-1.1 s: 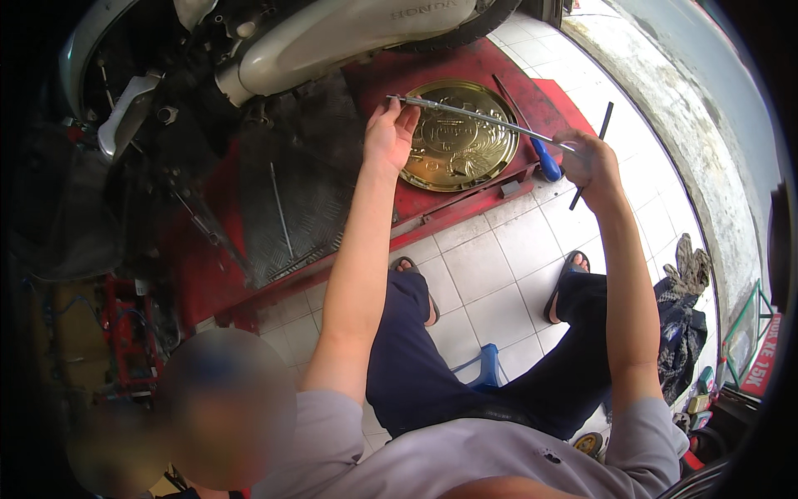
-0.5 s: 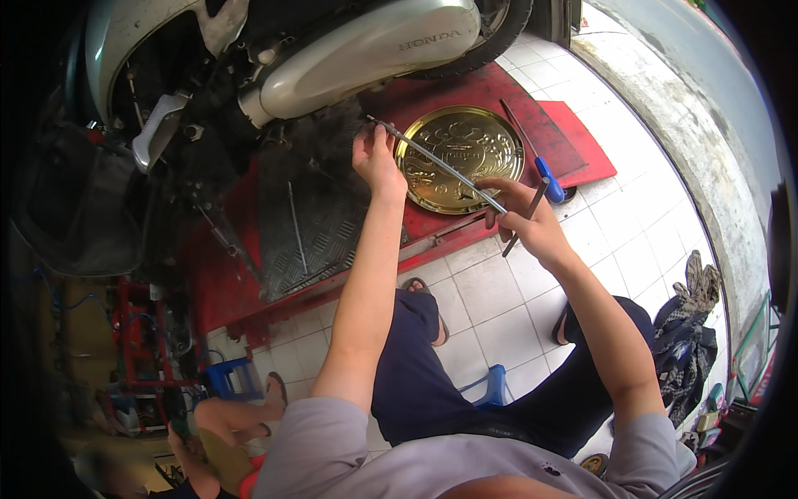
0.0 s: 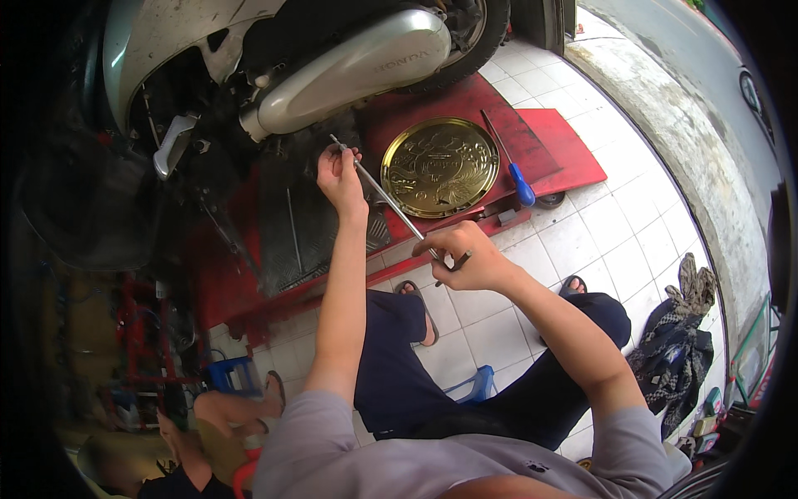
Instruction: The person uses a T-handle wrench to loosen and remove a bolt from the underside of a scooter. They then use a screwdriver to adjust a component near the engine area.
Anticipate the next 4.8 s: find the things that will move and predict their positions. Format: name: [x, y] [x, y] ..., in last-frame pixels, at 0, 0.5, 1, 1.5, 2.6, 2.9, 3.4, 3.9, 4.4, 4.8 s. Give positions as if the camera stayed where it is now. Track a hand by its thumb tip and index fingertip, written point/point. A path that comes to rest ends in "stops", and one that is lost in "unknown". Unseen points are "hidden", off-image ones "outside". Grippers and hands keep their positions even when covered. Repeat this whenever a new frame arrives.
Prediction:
metal T-handle wrench: [394, 206] [436, 137] [517, 90] [516, 92] [510, 72] [502, 73] [502, 72] [504, 74] [500, 77] [495, 76]
left hand: [347, 150]/[341, 143] [409, 56]/[393, 40] [470, 36]/[455, 30] [468, 33]/[458, 34] [517, 78]/[532, 80] [507, 69]/[517, 77] [528, 90]/[549, 92] [515, 84]/[532, 87] [510, 84]/[527, 87] [503, 80]/[520, 82]
right hand: [444, 265]/[422, 255] [472, 228]/[463, 221] [571, 152]/[552, 147] [563, 144]/[542, 141] [611, 126]/[566, 106] [575, 165]/[567, 157] [562, 157]/[567, 104] [556, 224]/[539, 187] [547, 232]/[527, 171] [553, 193]/[549, 168]

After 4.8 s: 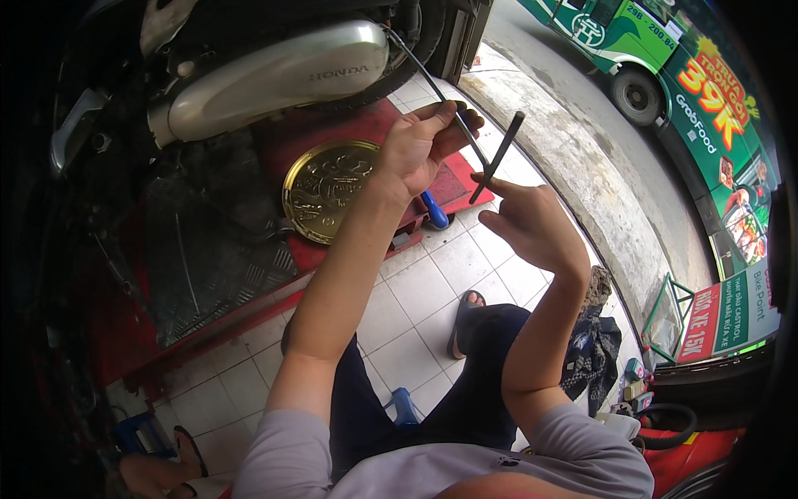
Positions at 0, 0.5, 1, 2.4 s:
right hand: [491, 214]/[485, 191] [480, 185]/[488, 131] [478, 220]/[482, 138] [487, 215]/[487, 173]

